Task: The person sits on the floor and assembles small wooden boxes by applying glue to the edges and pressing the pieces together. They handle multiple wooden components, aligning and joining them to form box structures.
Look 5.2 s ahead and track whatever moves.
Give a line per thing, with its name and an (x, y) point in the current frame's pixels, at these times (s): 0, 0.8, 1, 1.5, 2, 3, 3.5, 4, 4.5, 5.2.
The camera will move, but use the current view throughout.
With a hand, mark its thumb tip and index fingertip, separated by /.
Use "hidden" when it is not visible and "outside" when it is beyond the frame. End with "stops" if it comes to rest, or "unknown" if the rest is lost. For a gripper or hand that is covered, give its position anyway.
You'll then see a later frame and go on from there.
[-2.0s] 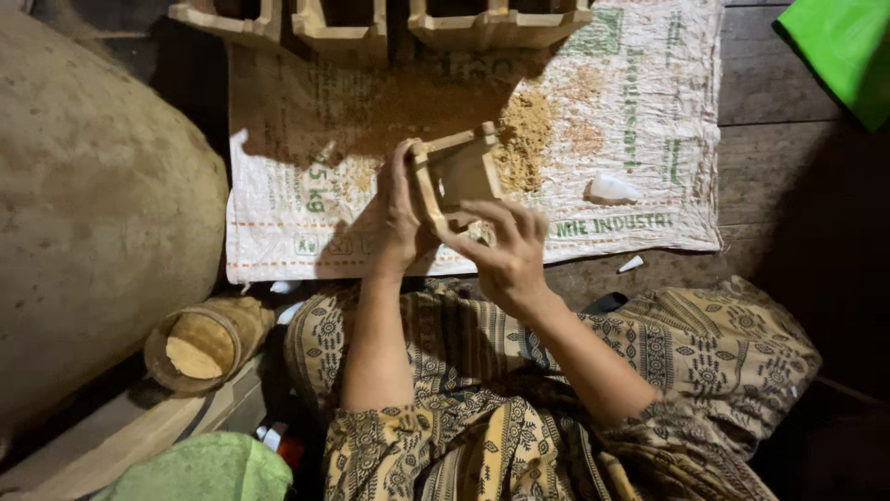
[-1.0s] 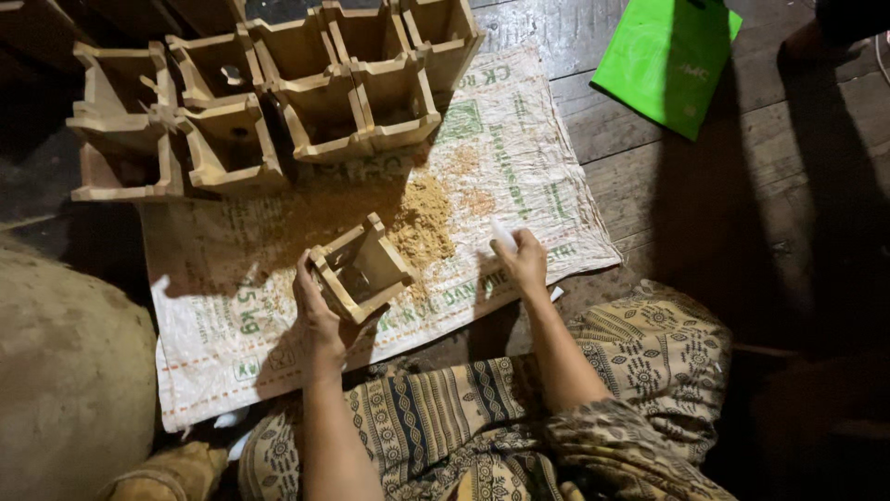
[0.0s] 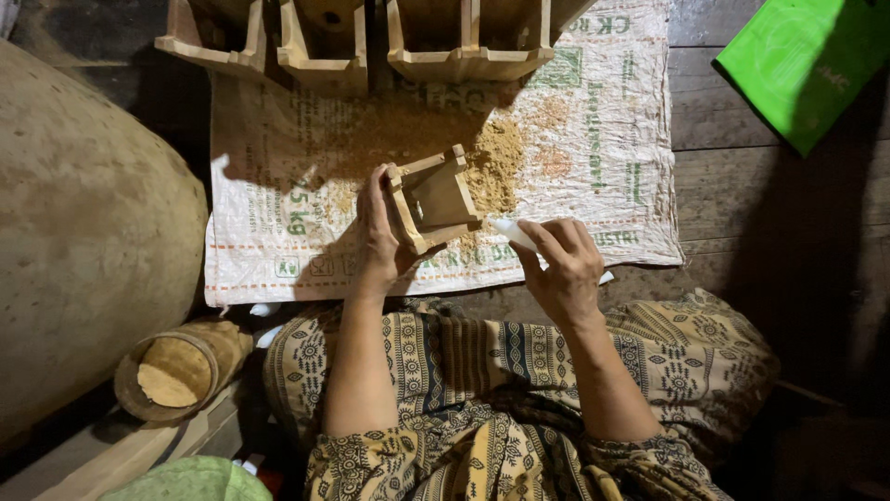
small white glue bottle: (516, 234) (508, 239) (507, 240) (514, 189) (490, 181) (494, 178) (489, 184) (426, 199) (422, 199) (443, 195)
left hand: (435, 236)/(379, 176) (436, 234)/(379, 174) (436, 235)/(379, 175) (437, 231)/(383, 172) (437, 240)/(385, 172) (433, 229)/(382, 170) (430, 233)/(390, 169) (452, 222)/(404, 170) (447, 222)/(401, 169) (436, 221)/(396, 169)
right hand: (517, 238)/(521, 226) (512, 242)/(514, 231) (513, 242)/(513, 232) (509, 191)/(517, 181) (489, 183)/(496, 173) (498, 178)/(501, 172) (491, 185)/(495, 173) (432, 203)/(437, 188) (431, 201)/(433, 190) (445, 198)/(456, 184)

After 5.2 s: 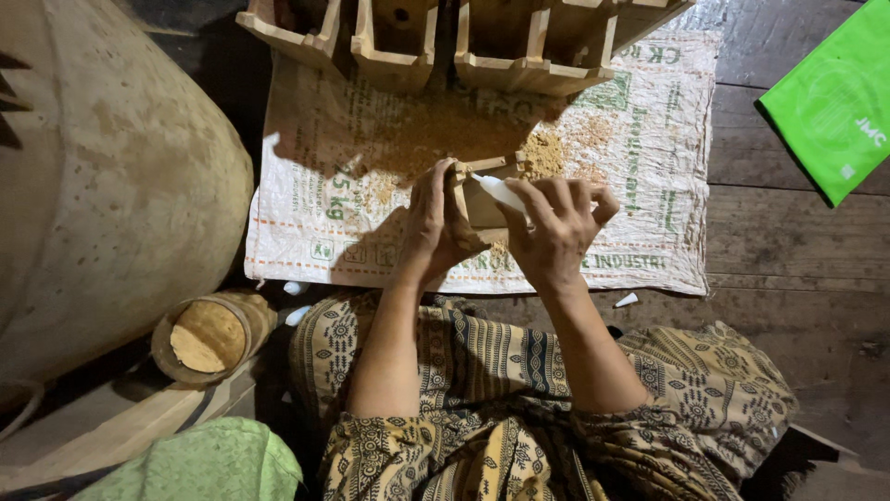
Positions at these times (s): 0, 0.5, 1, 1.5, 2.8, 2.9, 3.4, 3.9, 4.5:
tapered wooden box: (481, 202) (482, 194) (481, 194) (469, 184) (454, 172) (468, 179) (577, 178) (674, 66) (645, 67)
small white glue bottle: (501, 192) (510, 248) (504, 248) (571, 205) hidden hidden hidden (562, 203) (562, 203)
tapered wooden box: (645, 17) (645, 17) (645, 17) (645, 17) (645, 17) (645, 17) (645, 17) (645, 17) outside
left hand: (475, 220)/(445, 164) (489, 236)/(440, 159) (487, 234)/(436, 157) (478, 231)/(410, 150) (476, 215)/(391, 152) (482, 215)/(430, 162) (425, 204)/(355, 160) (403, 171)/(360, 146) (409, 164)/(391, 148)
right hand: (497, 196)/(510, 184) (510, 250)/(514, 235) (508, 251)/(511, 237) (563, 213)/(578, 203) (538, 195)/(535, 183) (499, 198)/(497, 182) (578, 200)/(588, 196) (659, 69)/(659, 95) outside

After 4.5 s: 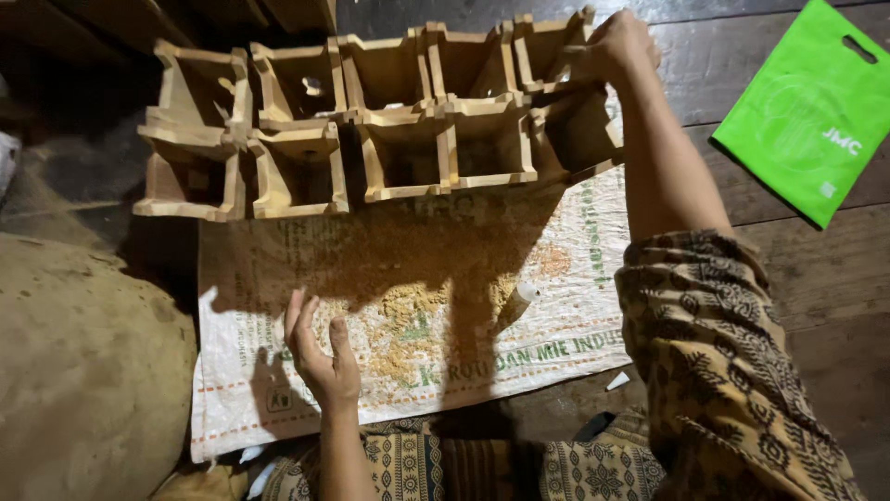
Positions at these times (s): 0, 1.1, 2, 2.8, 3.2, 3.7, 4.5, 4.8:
tapered wooden box: (553, 56) (405, 425) (350, 369) (403, 369) (390, 357) (383, 357) stops
left hand: (335, 323)/(318, 301) (406, 433)/(404, 424) (336, 373)/(342, 378) (378, 361)/(371, 356) (377, 359)/(363, 372) (371, 361)/(366, 358) (376, 362)/(364, 375) (377, 362)/(365, 375)
right hand: (570, 51)/(593, 60) (424, 356)/(437, 352) (473, 271)/(464, 267) (474, 314)/(472, 311) (452, 331)/(456, 323) (426, 338)/(432, 317) (438, 330)/(444, 315) (428, 340)/(434, 312)

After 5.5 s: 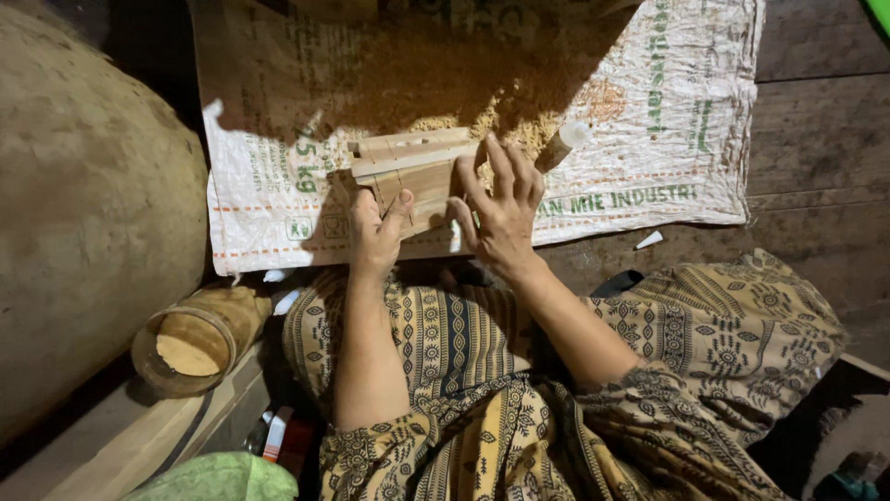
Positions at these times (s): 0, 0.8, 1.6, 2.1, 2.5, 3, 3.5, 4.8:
left hand: (401, 199)/(390, 214) (412, 204)/(387, 207) (407, 207)/(386, 194) (413, 208)/(390, 203) (418, 203)/(398, 195) (421, 216)/(392, 193) (418, 199)/(401, 181) (405, 215)/(384, 179)
right hand: (454, 193)/(459, 154) (485, 147)/(484, 151) (450, 187)/(456, 156) (462, 186)/(470, 156) (431, 194)/(431, 164) (511, 120)/(511, 120) (418, 180)/(421, 156) (407, 199)/(403, 166)

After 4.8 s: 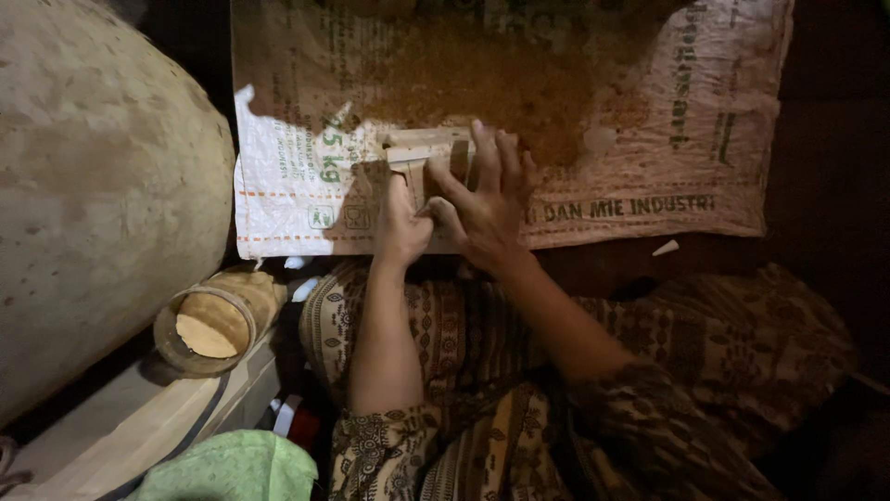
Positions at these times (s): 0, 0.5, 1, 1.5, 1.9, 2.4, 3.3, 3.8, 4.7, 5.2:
left hand: (425, 210)/(406, 173) (428, 212)/(419, 182) (436, 201)/(417, 199) (457, 203)/(421, 200) (423, 216)/(423, 195) (418, 218)/(417, 201) (438, 204)/(426, 192) (422, 212)/(420, 198) (421, 212)/(419, 196) (460, 200)/(439, 194)
right hand: (434, 193)/(432, 160) (443, 174)/(444, 120) (446, 117)/(450, 96) (521, 100)/(514, 112) (443, 152)/(442, 139) (428, 153)/(423, 118) (465, 141)/(464, 144) (415, 135)/(422, 127) (405, 145)/(425, 118) (469, 138)/(486, 115)

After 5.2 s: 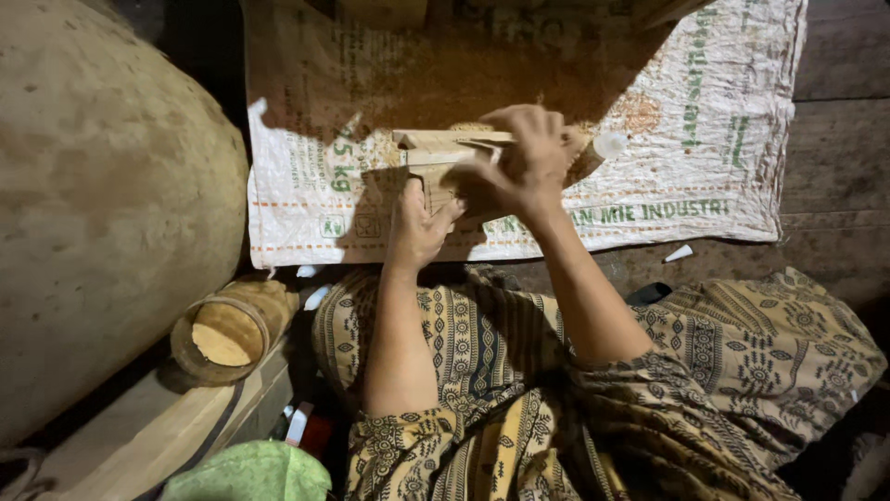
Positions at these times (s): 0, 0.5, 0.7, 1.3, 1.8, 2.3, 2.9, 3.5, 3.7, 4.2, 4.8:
left hand: (469, 203)/(448, 197) (453, 208)/(432, 201) (451, 206)/(431, 200) (446, 201)/(427, 194) (446, 206)/(429, 190) (450, 209)/(430, 198) (450, 208)/(428, 197) (452, 207)/(430, 201) (452, 205)/(432, 199) (452, 205)/(435, 191) (458, 211)/(441, 200)
right hand: (478, 140)/(494, 116) (507, 153)/(526, 132) (527, 159)/(534, 132) (480, 191)/(482, 166) (475, 193)/(475, 152) (537, 123)/(536, 120) (494, 153)/(498, 151) (529, 108)/(531, 100) (538, 125)/(541, 125) (483, 146)/(483, 133) (516, 114)/(514, 105)

